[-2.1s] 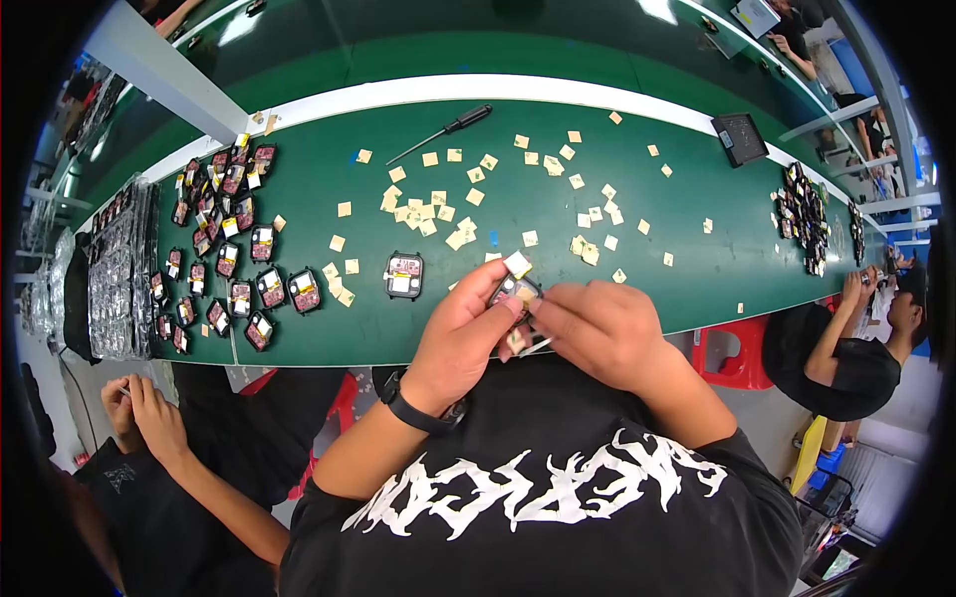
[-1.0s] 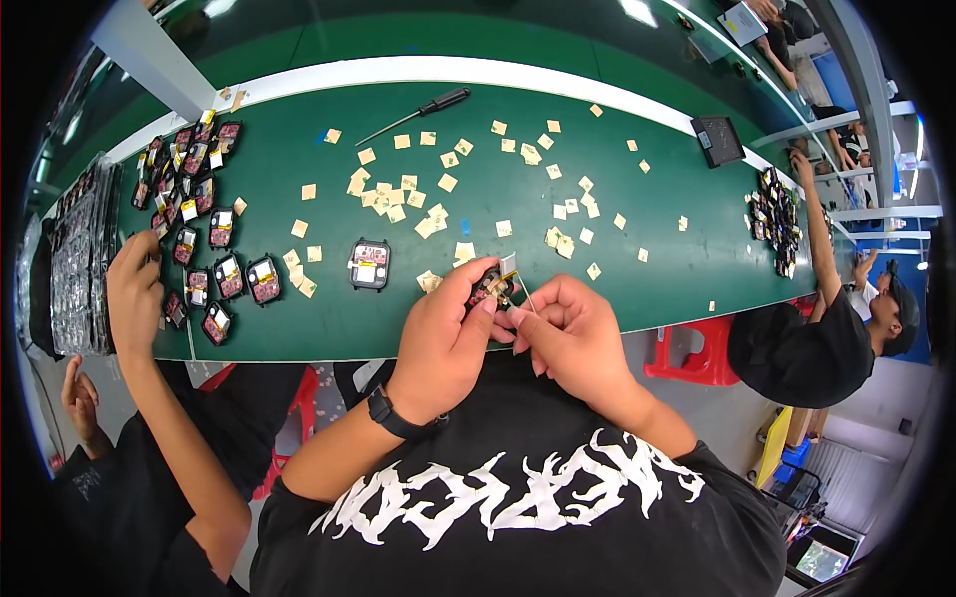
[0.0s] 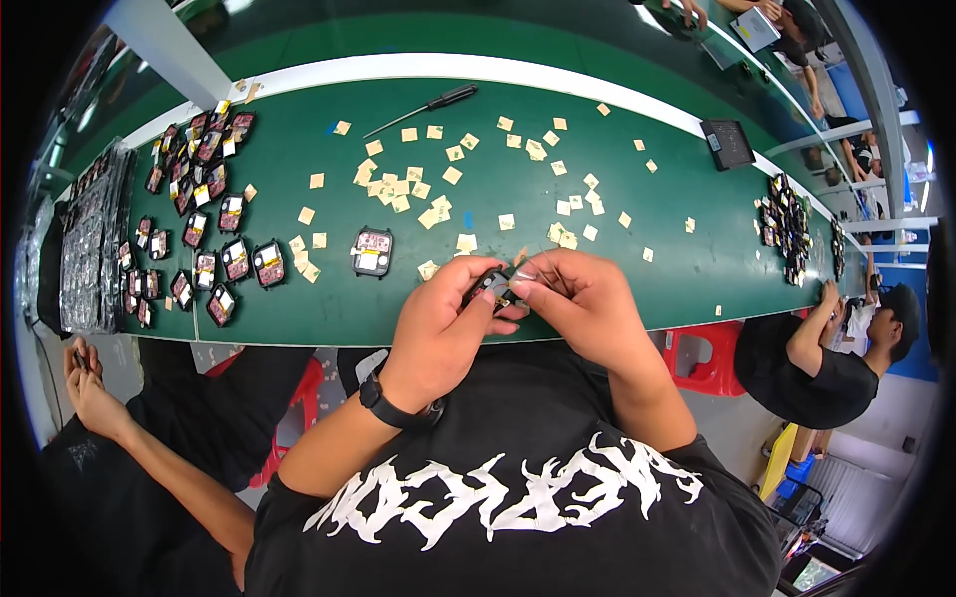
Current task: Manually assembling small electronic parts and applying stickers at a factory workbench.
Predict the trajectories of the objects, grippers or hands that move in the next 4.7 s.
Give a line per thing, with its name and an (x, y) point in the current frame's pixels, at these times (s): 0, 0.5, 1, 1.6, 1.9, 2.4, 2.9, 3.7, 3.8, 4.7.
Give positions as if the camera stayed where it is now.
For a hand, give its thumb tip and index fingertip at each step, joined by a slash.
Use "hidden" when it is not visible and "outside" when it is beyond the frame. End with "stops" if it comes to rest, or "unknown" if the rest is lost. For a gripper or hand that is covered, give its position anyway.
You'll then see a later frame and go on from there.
black smartwatch case with circuit board: (494, 288) (496, 293) (497, 296) (488, 301) (479, 291) (472, 300) (517, 317) (449, 320) (441, 317) (421, 314)
black smartwatch case with circuit board: hidden hidden hidden hidden hidden hidden hidden (707, 247) (692, 250) (519, 252)
metal tweezers: (541, 278) (539, 292) (547, 266) (537, 261) (656, 266) (754, 273) hidden hidden hidden (501, 315)
beige sticker backing square: (520, 255) hidden hidden (514, 239) (646, 245) (755, 255) hidden hidden hidden (481, 317)
left hand: (489, 292)/(504, 267) (492, 304)/(508, 269) (482, 312)/(508, 267) (470, 320)/(506, 271) (482, 301)/(495, 259) (473, 308)/(486, 270) (498, 353)/(527, 261) (443, 349)/(462, 275) (438, 340)/(455, 273) (403, 317)/(433, 280)
right hand: (519, 290)/(520, 277) (518, 304)/(524, 299) (513, 285)/(521, 285) (496, 296)/(517, 291) (555, 264)/(545, 270) (746, 269)/(749, 269) (770, 249)/(776, 238) (714, 272)/(717, 260) (696, 275)/(700, 262) (506, 325)/(494, 300)

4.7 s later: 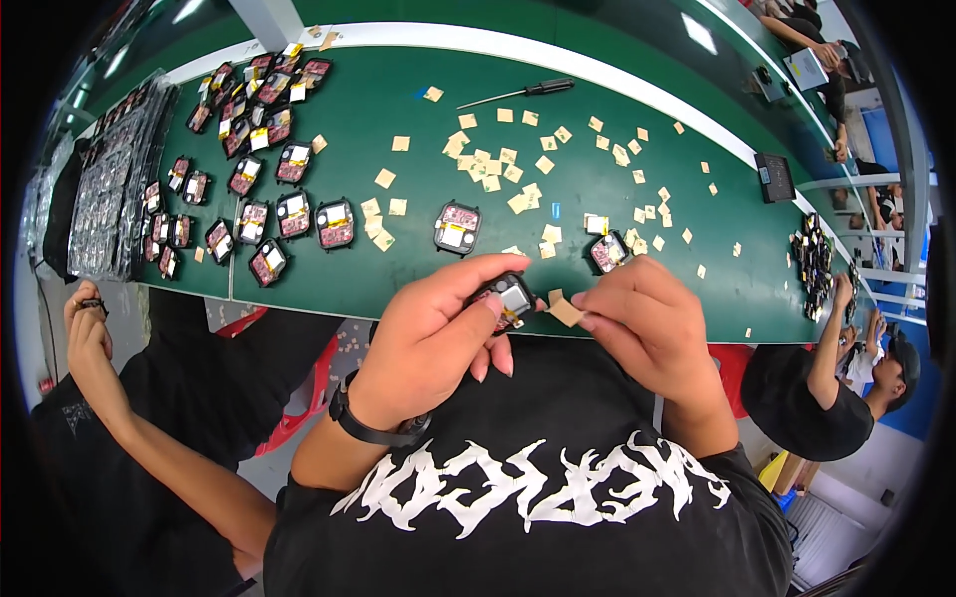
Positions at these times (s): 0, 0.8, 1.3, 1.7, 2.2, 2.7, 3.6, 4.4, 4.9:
black smartwatch case with circuit board: (505, 300) (545, 332) (552, 338) (554, 342) (554, 351) (552, 349) (534, 325) (348, 179) (350, 151)
metal tweezers: (586, 310) (568, 360) (572, 367) (569, 370) (564, 378) (560, 377) (553, 355) (644, 281) (621, 272)
beige sticker backing square: (565, 310) (538, 385) (545, 390) (539, 394) (534, 403) (527, 399) (526, 376) (648, 260) (615, 251)
left hand: (489, 300)/(519, 267) (519, 333)/(555, 294) (528, 341)/(566, 299) (533, 344)/(567, 300) (527, 356)/(567, 313) (517, 352)/(564, 310) (511, 331)/(556, 287) (347, 191)/(342, 165) (349, 154)/(335, 135)
right hand: (586, 321)/(583, 296) (605, 362)/(596, 345) (616, 371)/(608, 350) (607, 374)/(601, 358) (601, 378)/(593, 364) (599, 379)/(595, 368) (600, 367)/(588, 343) (623, 287)/(645, 253) (598, 268)/(626, 234)

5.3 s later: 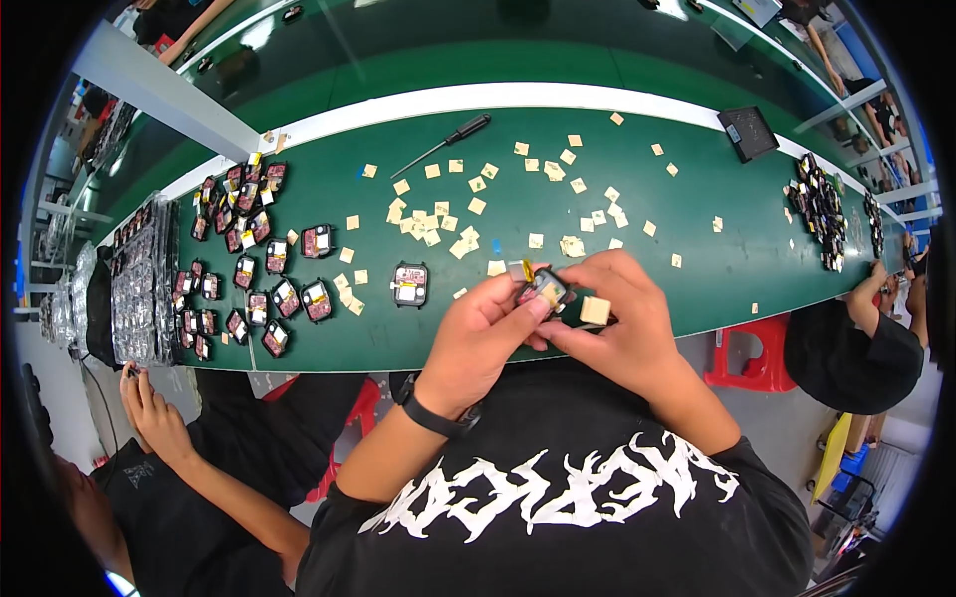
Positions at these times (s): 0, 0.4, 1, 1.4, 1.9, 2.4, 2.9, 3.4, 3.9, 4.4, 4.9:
black smartwatch case with circuit board: (544, 293) (521, 282) (512, 275) (510, 276) (513, 279) (513, 283) (510, 293) (509, 295) (515, 288) (527, 300) (503, 301)
metal tweezers: (590, 324) (584, 310) (579, 312) (568, 305) (563, 291) (617, 281) (571, 271) (583, 281) (573, 275) (574, 254) hidden
beige sticker backing square: (595, 310) (566, 266) hidden hidden hidden hidden hidden hidden hidden hidden hidden
left hand: (534, 301)/(544, 271) (525, 293)/(528, 256) (522, 291)/(522, 249) (521, 290)/(522, 250) (524, 294)/(530, 257) (523, 291)/(538, 261) (524, 295)/(540, 266) (521, 294)/(537, 265) (522, 298)/(533, 259) (528, 312)/(547, 273) (525, 296)/(533, 276)
right hand: (555, 321)/(572, 268) (583, 303)/(570, 308) (572, 322)/(579, 309) (561, 314)/(571, 308) (551, 306)/(564, 302) (586, 291)/(593, 263) (559, 289)/(562, 284) (547, 294)/(545, 291) (544, 286)/(545, 280) (545, 294)/(565, 276) (753, 241)/(750, 246)

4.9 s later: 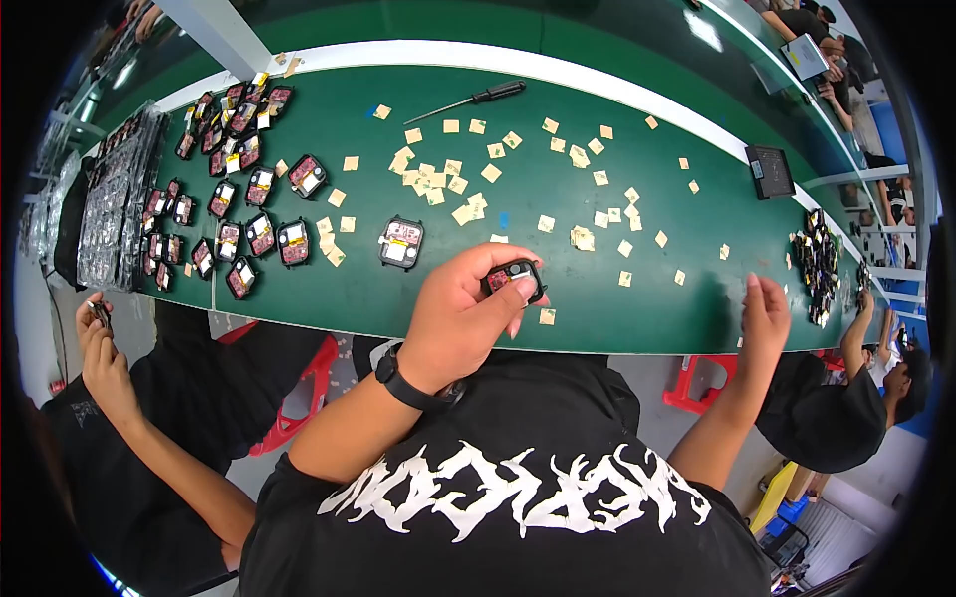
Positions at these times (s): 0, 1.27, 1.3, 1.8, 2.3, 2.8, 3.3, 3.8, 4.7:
black smartwatch case with circuit board: (512, 282) (542, 286) (544, 285) (268, 207) hidden hidden hidden hidden hidden
black smartwatch case with circuit board: hidden hidden hidden hidden hidden (656, 277) (546, 339) (525, 277) (527, 287)
metal tweezers: hidden hidden hidden hidden hidden hidden (584, 381) (582, 320) (559, 299)
left hand: (527, 281)/(537, 261) (516, 308)/(558, 254) (523, 307)/(562, 256) (272, 199)/(263, 175) (204, 185)/(198, 175) (558, 298)/(570, 254) (533, 310)/(555, 298) (528, 291)/(532, 264) (524, 292)/(528, 279)
right hand: (753, 278)/(748, 281) (797, 257)/(805, 252) (798, 259)/(807, 251) (799, 261)/(806, 257) (800, 281)/(806, 268) (671, 322)/(676, 310) (595, 351)/(585, 342) (567, 322)/(566, 308) (544, 310)/(552, 317)

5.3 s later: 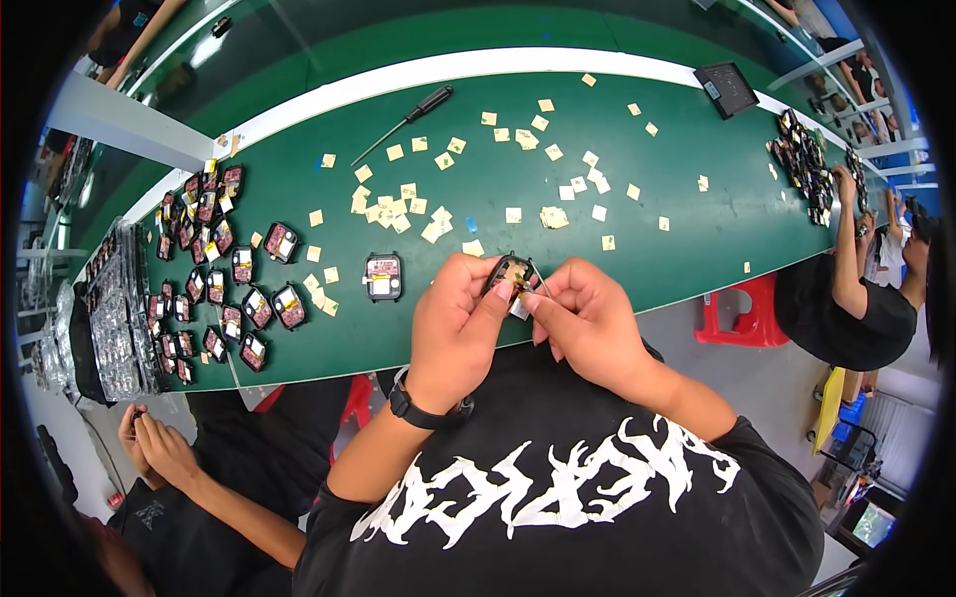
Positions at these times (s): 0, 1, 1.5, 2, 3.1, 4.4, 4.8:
metal tweezers: (544, 285) (553, 301) (565, 297) (545, 267) (583, 274) (560, 240) (569, 259)
left hand: (506, 287)/(507, 270) (510, 284)/(515, 254) (501, 279)/(505, 246) (498, 291)/(508, 247) (507, 287)/(507, 245) (507, 297)/(519, 258) (514, 294)/(518, 260)
right hand: (529, 298)/(543, 304) (546, 305)/(558, 298) (552, 308)/(565, 297) (531, 271)/(534, 260) (545, 290)/(543, 279) (521, 280)/(543, 261) (549, 261)/(556, 263)

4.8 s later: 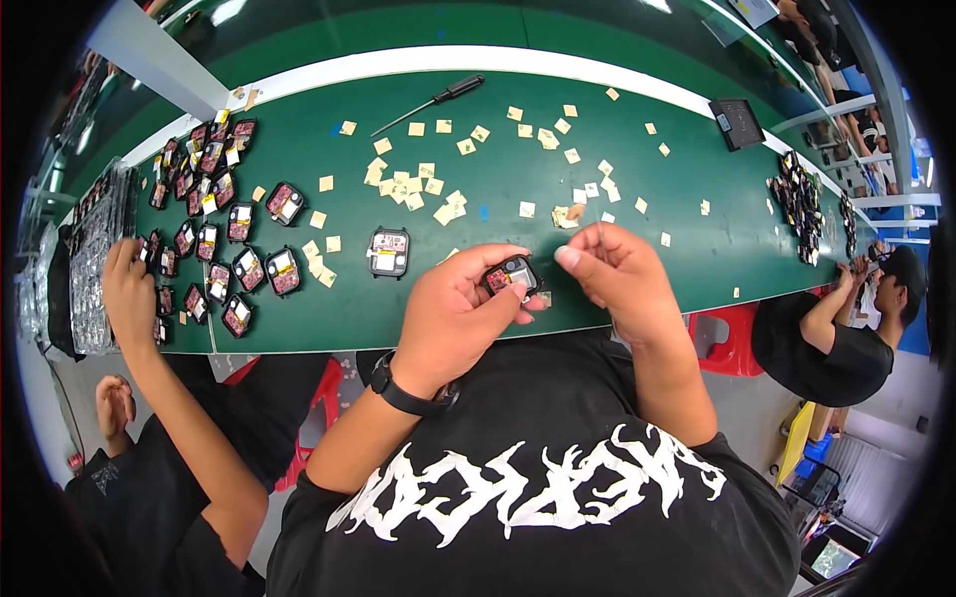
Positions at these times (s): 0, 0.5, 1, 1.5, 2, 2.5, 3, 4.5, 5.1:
black smartwatch case with circuit board: (509, 279) (522, 300) (538, 314) (540, 322) (543, 346) (536, 357) (540, 354) (497, 358) (506, 375)
metal tweezers: (576, 259) (584, 285) (579, 295) (582, 304) (577, 315) (577, 323) (578, 320) (568, 351) (559, 389)
left hand: (520, 287)/(527, 254) (532, 302)/(525, 273) (531, 335)/(534, 298) (533, 340)/(533, 314) (535, 352)/(534, 333) (533, 361)/(543, 331) (548, 365)/(559, 317) (480, 378)/(516, 331) (488, 377)/(531, 355)
right hand: (558, 258)/(564, 262) (563, 293)/(561, 293) (549, 311)/(548, 323) (549, 318)/(551, 330) (545, 327)/(552, 345) (552, 346)/(553, 351) (551, 352)/(552, 351) (541, 361)/(529, 340) (535, 386)/(528, 367)

